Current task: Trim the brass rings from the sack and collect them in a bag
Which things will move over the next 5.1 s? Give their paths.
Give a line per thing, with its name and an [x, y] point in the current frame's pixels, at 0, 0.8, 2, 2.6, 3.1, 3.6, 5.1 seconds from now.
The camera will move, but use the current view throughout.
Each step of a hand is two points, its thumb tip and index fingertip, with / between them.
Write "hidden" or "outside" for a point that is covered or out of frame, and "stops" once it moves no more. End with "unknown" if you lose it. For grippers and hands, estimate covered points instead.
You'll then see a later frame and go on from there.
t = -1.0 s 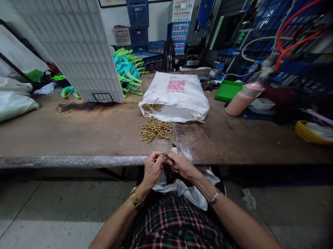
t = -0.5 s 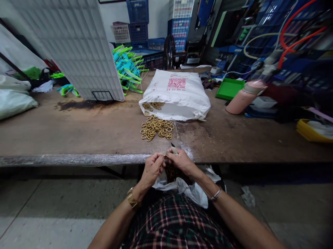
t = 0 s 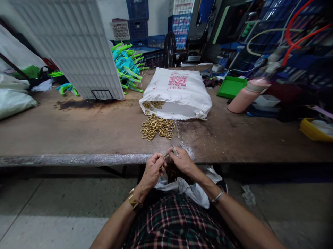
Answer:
small knife with pale handle: [175, 151] [167, 158] [166, 158] [165, 160] [165, 159] [164, 159] [179, 140]
left hand: [165, 156]/[164, 161] [164, 155]/[162, 161] [162, 158]/[161, 164] [160, 157]/[161, 162] [160, 156]/[160, 160] [159, 157]/[159, 163] [165, 150]/[163, 149]
right hand: [168, 152]/[169, 158] [170, 161]/[165, 160] [171, 161]/[167, 157] [170, 162]/[166, 158] [169, 162]/[166, 159] [169, 163]/[165, 159] [171, 146]/[172, 147]

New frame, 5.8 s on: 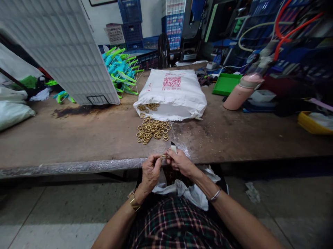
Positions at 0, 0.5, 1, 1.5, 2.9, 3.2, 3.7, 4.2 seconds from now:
small knife with pale handle: [173, 147] [171, 150] [166, 160] [165, 160] [168, 141] [164, 146] [163, 149] [163, 154]
brass ring: hidden hidden hidden hidden [160, 146] [154, 151] [157, 156] [157, 157]
left hand: [163, 159]/[163, 159] [162, 158]/[163, 163] [160, 157]/[160, 164] [160, 157]/[160, 165] [155, 152]/[154, 151] [153, 152]/[155, 154] [156, 155]/[157, 158] [155, 156]/[155, 161]
right hand: [166, 151]/[165, 155] [164, 155]/[166, 158] [167, 161]/[165, 162] [169, 163]/[165, 161] [159, 144]/[161, 146] [155, 151]/[157, 153] [157, 151]/[159, 155] [161, 155]/[160, 159]

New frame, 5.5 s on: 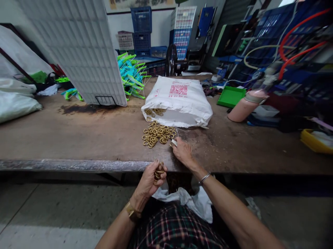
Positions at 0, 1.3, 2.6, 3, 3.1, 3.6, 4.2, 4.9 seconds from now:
small knife with pale handle: [174, 143] [173, 150] [176, 152] [171, 157] [171, 158] [177, 139] [172, 137] [172, 138]
brass ring: [172, 145] [166, 156] [169, 150] [169, 150] [169, 152] hidden hidden hidden
handful of brass rings: [158, 174] hidden hidden hidden hidden [164, 191] hidden hidden
left hand: [160, 160]/[160, 167] [167, 154]/[166, 158] [168, 150]/[166, 155] [169, 151]/[167, 156] [168, 151]/[166, 157] [174, 180]/[172, 183] [173, 176]/[173, 174] [180, 194]/[183, 195]
right hand: [174, 144]/[175, 142] [167, 151]/[169, 158] [172, 152]/[170, 155] [175, 161]/[170, 157] [176, 161]/[170, 157] [179, 141]/[177, 139] [174, 139]/[174, 137] [173, 139]/[173, 137]

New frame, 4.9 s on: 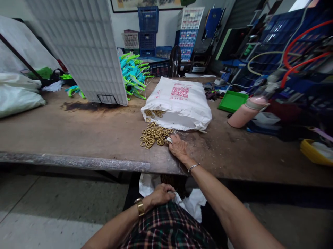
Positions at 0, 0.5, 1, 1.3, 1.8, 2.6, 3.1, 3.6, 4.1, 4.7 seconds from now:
small knife with pale handle: [169, 140] [170, 141] [173, 149] [176, 164] [177, 163] [174, 165] [167, 171] [167, 171] [172, 154] [174, 135]
brass ring: hidden hidden hidden [169, 164] [168, 169] [166, 172] [164, 171] [164, 171] [171, 179] hidden
left hand: [173, 195]/[176, 196] [170, 209]/[163, 217] [167, 182]/[168, 183] [170, 164]/[168, 164] [168, 169]/[168, 171] [166, 173]/[165, 176] [165, 171]/[163, 175] [165, 172]/[162, 176] [170, 181]/[173, 186] [161, 176]/[159, 179]
right hand: [170, 141]/[170, 139] [169, 142]/[170, 140] [173, 151]/[171, 148] [171, 162]/[169, 164] [169, 165]/[170, 173] [167, 166]/[167, 172] [169, 174]/[163, 172] [168, 175]/[164, 175] [176, 158]/[173, 154] [173, 137]/[174, 135]

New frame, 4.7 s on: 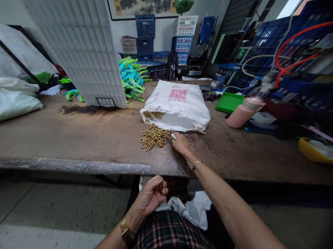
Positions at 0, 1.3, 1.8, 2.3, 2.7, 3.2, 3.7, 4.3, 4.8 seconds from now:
small knife with pale handle: [173, 136] [172, 160] [169, 162] [162, 171] [161, 171] [166, 150] [163, 141] [173, 157] [170, 164]
brass ring: hidden [162, 168] [160, 170] [158, 170] [157, 171] [158, 174] [148, 183] hidden hidden
left hand: [161, 178]/[160, 182] [162, 168]/[161, 172] [160, 169]/[159, 175] [157, 168]/[157, 173] [157, 168]/[156, 176] [159, 172]/[161, 179] [152, 169]/[153, 176] [160, 169]/[161, 167] [162, 170]/[162, 173]
right hand: [173, 139]/[174, 137] [162, 163]/[163, 168] [161, 164]/[162, 169] [165, 174]/[161, 173] [165, 175]/[161, 172] [168, 154]/[165, 151] [164, 143]/[164, 141] [165, 162]/[163, 160] [161, 166]/[162, 170]

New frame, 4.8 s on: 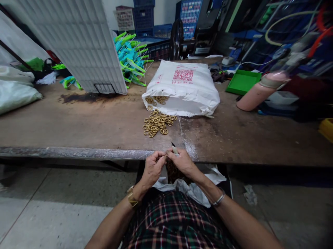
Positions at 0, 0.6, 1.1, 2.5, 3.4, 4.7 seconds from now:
small knife with pale handle: [175, 149] [176, 150] [167, 157] [168, 130] [175, 144] [168, 156]
brass ring: [167, 155] [166, 155] [163, 156] [154, 165] hidden hidden
left hand: [167, 156]/[168, 158] [164, 156]/[163, 159] [162, 155]/[161, 159] [157, 154]/[157, 158] [166, 156]/[170, 154] [162, 154]/[161, 159]
right hand: [166, 152]/[167, 156] [169, 150]/[170, 157] [171, 161]/[165, 158] [169, 132]/[169, 131] [168, 151]/[167, 151] [171, 159]/[166, 155]

